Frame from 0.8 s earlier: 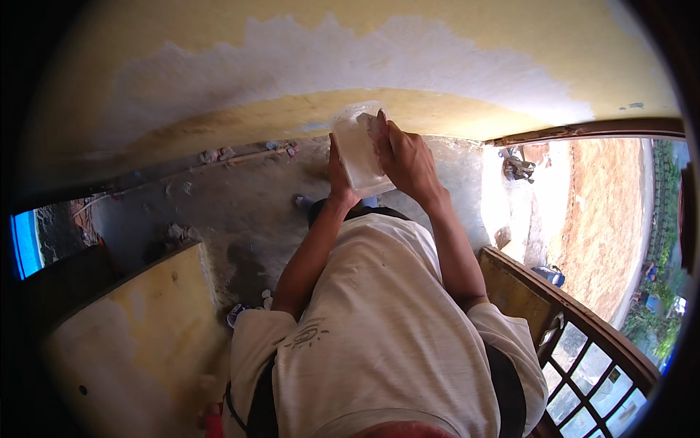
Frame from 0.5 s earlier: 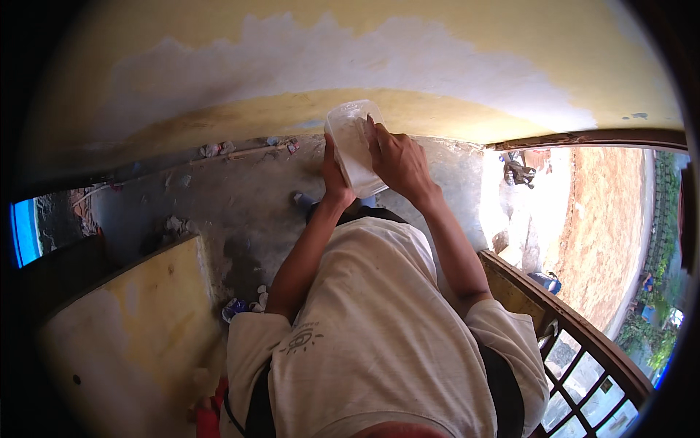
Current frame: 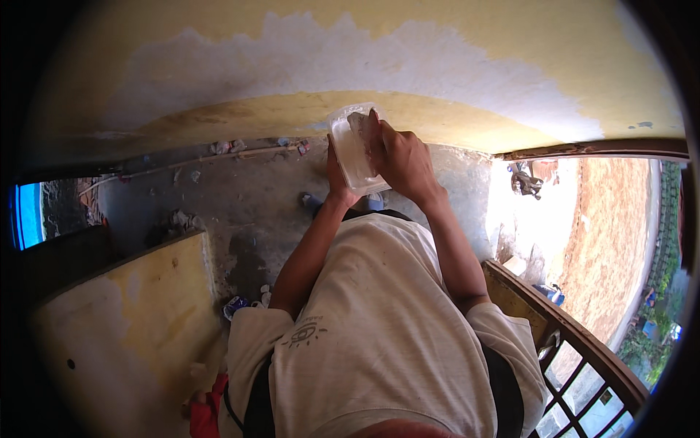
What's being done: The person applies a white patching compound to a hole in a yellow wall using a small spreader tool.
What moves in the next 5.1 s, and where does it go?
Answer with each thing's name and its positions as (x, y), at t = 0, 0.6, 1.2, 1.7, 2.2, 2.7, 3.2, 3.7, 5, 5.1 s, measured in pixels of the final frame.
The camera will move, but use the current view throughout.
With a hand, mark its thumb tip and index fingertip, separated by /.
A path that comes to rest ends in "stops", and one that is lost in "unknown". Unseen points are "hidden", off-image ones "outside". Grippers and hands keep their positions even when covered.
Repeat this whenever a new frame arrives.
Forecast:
clear plastic tub of putty: (360, 148) (362, 148) (361, 153) (358, 161) (360, 162) (362, 159) (357, 156) (361, 153) (360, 157) (355, 159)
small flat putty spreader: (366, 138) (366, 140) (368, 150) (372, 149) (368, 154) (373, 148) (368, 146) (372, 148) (352, 152) (357, 153)
right hand: (376, 139)/(379, 136) (376, 134)/(381, 127) (373, 149)/(376, 140) (381, 155)/(385, 147) (381, 148)/(385, 150) (375, 149)/(379, 147) (375, 143)/(380, 144) (373, 144)/(380, 143) (357, 149)/(361, 149) (360, 149)/(366, 149)

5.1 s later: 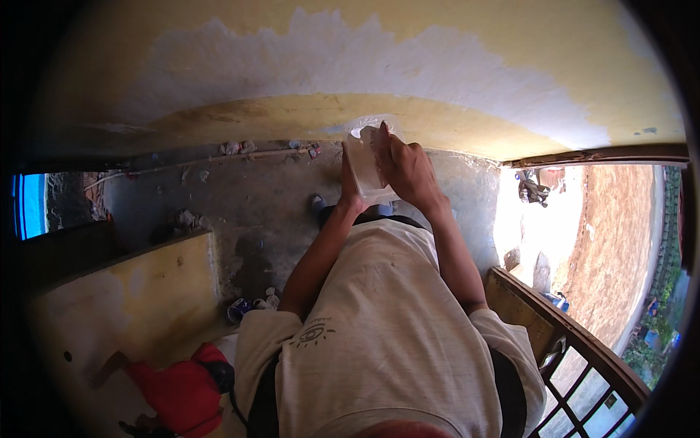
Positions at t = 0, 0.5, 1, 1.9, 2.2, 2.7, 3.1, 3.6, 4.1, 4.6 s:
clear plastic tub of putty: (375, 159) (352, 159) (321, 151) (296, 148) (282, 151) (262, 148) (257, 150) (260, 151) (294, 144) (330, 141)
small flat putty spreader: (381, 152) (353, 146) (319, 139) (287, 136) (290, 140) (271, 144) (252, 138) (262, 137) (302, 139) (328, 135)
left hand: (344, 145)/(376, 135) (322, 142)/(352, 133) (293, 136)/(326, 126) (269, 130)/(303, 125) (258, 134)/(289, 129) (239, 136)/(268, 128) (238, 137)/(265, 125) (238, 140)/(265, 129) (269, 130)/(303, 122) (304, 126)/(333, 119)
right hand: (384, 148)/(389, 148) (359, 139)/(367, 147) (324, 137)/(332, 133) (287, 134)/(296, 129) (287, 133)/(297, 138) (272, 140)/(280, 142) (250, 135)/(258, 133) (262, 133)/(274, 137) (304, 135)/(312, 138) (330, 129)/(337, 136)

